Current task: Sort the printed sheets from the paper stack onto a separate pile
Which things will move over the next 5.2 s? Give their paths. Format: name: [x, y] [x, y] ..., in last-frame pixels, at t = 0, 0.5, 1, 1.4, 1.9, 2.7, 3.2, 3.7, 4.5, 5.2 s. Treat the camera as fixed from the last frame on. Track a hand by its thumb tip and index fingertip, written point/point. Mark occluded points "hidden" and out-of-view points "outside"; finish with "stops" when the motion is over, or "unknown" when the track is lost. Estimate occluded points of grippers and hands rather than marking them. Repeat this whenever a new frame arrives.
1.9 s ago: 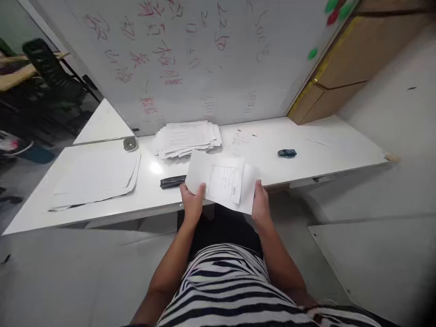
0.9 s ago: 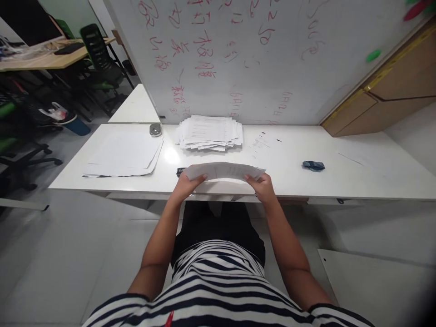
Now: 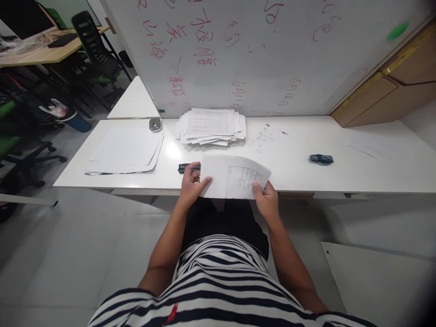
small printed sheets with a table: [234, 176] [234, 195] [221, 190] [222, 188] [222, 190] [212, 120] stops
black stapler: [187, 168] [192, 169] [188, 171] [183, 168] [190, 169] [188, 172] [194, 166] [196, 166] [193, 169] [196, 167]
small printed sheet with black marks: [270, 137] [270, 137] [270, 137] [270, 137] [270, 137] [270, 137] [268, 150] [264, 191] [237, 186] [263, 165]
left hand: [208, 177]/[198, 164] [197, 171]/[194, 165] [194, 169]/[192, 160] [213, 157]/[207, 159] [197, 169]/[193, 162] [195, 172]/[189, 166] stops
right hand: [254, 184]/[254, 179] [251, 197]/[250, 193] [238, 190]/[237, 185] [238, 187]/[237, 184] [243, 187]/[239, 187] [239, 120]/[253, 107] [248, 179]/[257, 162] [279, 197]/[272, 196] [262, 195]/[257, 195] [326, 149]/[337, 137]

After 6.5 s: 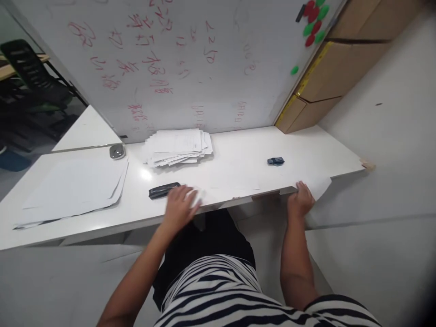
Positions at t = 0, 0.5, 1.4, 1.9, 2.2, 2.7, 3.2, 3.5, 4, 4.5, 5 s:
small printed sheet with black marks: [232, 174] [227, 183] [209, 188] [210, 188] [212, 189] [221, 203] [210, 204] [200, 204] [200, 199] [199, 198] [233, 194]
small white sheet: [314, 187] [242, 184] [251, 184] [221, 190] [219, 191] hidden hidden hidden hidden hidden hidden
left hand: [198, 203]/[196, 189] [214, 215]/[213, 200] [194, 192]/[195, 189] [190, 188]/[186, 186] [195, 193]/[185, 181] [172, 191]/[168, 185] [174, 194]/[170, 187] [175, 187]/[172, 185] [189, 174]/[183, 184] [177, 167]/[174, 179] [180, 194]/[174, 186]
right hand: [299, 192]/[297, 182] [233, 200]/[226, 196] [239, 195]/[241, 183] [229, 193]/[228, 188] [229, 198]/[229, 189] [232, 212]/[233, 216] [222, 211]/[224, 213] [211, 208]/[214, 212] [213, 203]/[214, 202] [213, 201]/[214, 205] [252, 199]/[251, 196]

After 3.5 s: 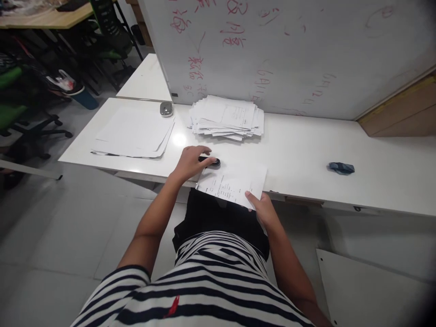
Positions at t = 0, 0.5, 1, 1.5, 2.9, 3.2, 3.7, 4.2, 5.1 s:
black stapler: [207, 161] [198, 161] [210, 160] [209, 163] [204, 161] stops
small printed sheet with black marks: [233, 183] [232, 179] [233, 177] [274, 186] [228, 111] stops
bunch of large white sheets: [134, 132] [134, 132] [134, 132] [134, 132] [133, 136] [135, 132] [216, 174] [246, 185] [285, 151]
left hand: [216, 159]/[212, 156] [229, 150]/[220, 159] [223, 139]/[216, 151] [216, 167]/[212, 158] [161, 158]/[156, 151] [144, 147]/[142, 157] [237, 218]/[246, 213] [193, 177]/[189, 162] [246, 159]/[243, 151]
right hand: [246, 192]/[245, 196] [247, 188]/[246, 186] [249, 186]/[247, 189] [299, 199]/[294, 195] [221, 179]/[227, 163] [220, 178]/[228, 161] [247, 193]/[242, 184] [281, 203]/[278, 198] [308, 169]/[311, 161]

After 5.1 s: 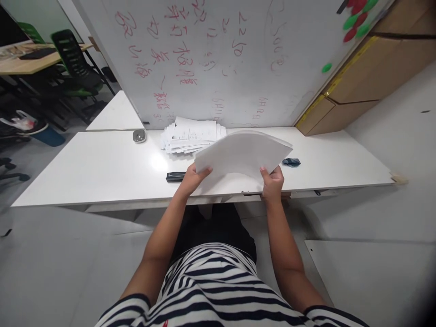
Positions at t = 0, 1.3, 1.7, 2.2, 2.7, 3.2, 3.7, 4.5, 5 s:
bunch of large white sheets: [240, 156] [244, 163] [254, 166] [233, 207] [217, 205] [213, 207] [216, 209] [211, 220] [215, 216]
left hand: [211, 167]/[210, 161] [215, 170]/[212, 165] [210, 172]/[206, 161] [189, 178]/[185, 172] [188, 181]/[186, 173] [198, 154]/[192, 165] [204, 162]/[199, 170] [201, 159]/[196, 169] [201, 159]/[197, 169]
right hand: [261, 167]/[264, 161] [265, 174]/[267, 171] [269, 190]/[273, 183] [257, 220]/[256, 215] [246, 214]/[246, 212] [242, 215]/[242, 212] [238, 218]/[238, 212] [234, 230]/[232, 226] [249, 230]/[246, 236]

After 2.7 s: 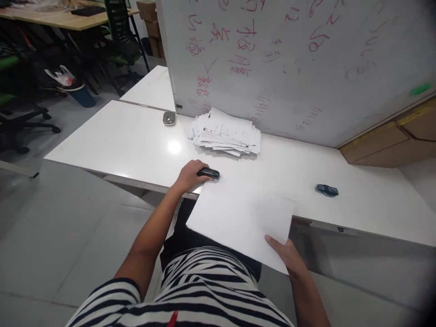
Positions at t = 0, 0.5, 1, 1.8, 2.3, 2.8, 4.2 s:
bunch of large white sheets: [242, 219] [237, 218] [234, 226] [229, 227] [239, 226] [362, 243] hidden
left hand: [211, 180]/[209, 171] [232, 156]/[220, 165] [232, 164]/[223, 171] [230, 160]/[221, 169] [230, 160]/[222, 169] [230, 159]/[223, 168] [236, 169]/[224, 154]
right hand: [267, 236]/[265, 231] [262, 234]/[258, 228] [256, 236]/[253, 226] [249, 248]/[245, 240] [269, 256]/[262, 259] [362, 287]/[354, 279] unknown

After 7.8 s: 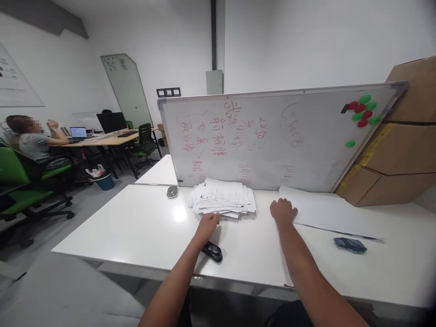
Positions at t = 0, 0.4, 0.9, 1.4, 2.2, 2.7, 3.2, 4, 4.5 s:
small printed sheet with black marks: [223, 192] [223, 192] [226, 192] [234, 193] [234, 194] [239, 197] stops
left hand: [218, 212]/[217, 224] [210, 209]/[211, 219] [231, 207]/[227, 196] [228, 196]/[224, 202] [232, 195]/[230, 196] [234, 201]/[235, 201] [242, 203]/[242, 197] [248, 204]/[246, 202] [249, 210]/[244, 203]
right hand: [276, 201]/[278, 202] [276, 201]/[278, 202] [277, 201]/[280, 201] [278, 201]/[279, 200] [250, 205]/[248, 199] [253, 202]/[253, 206] [253, 204]/[253, 209] [252, 211]/[250, 208] [250, 211]/[248, 210]

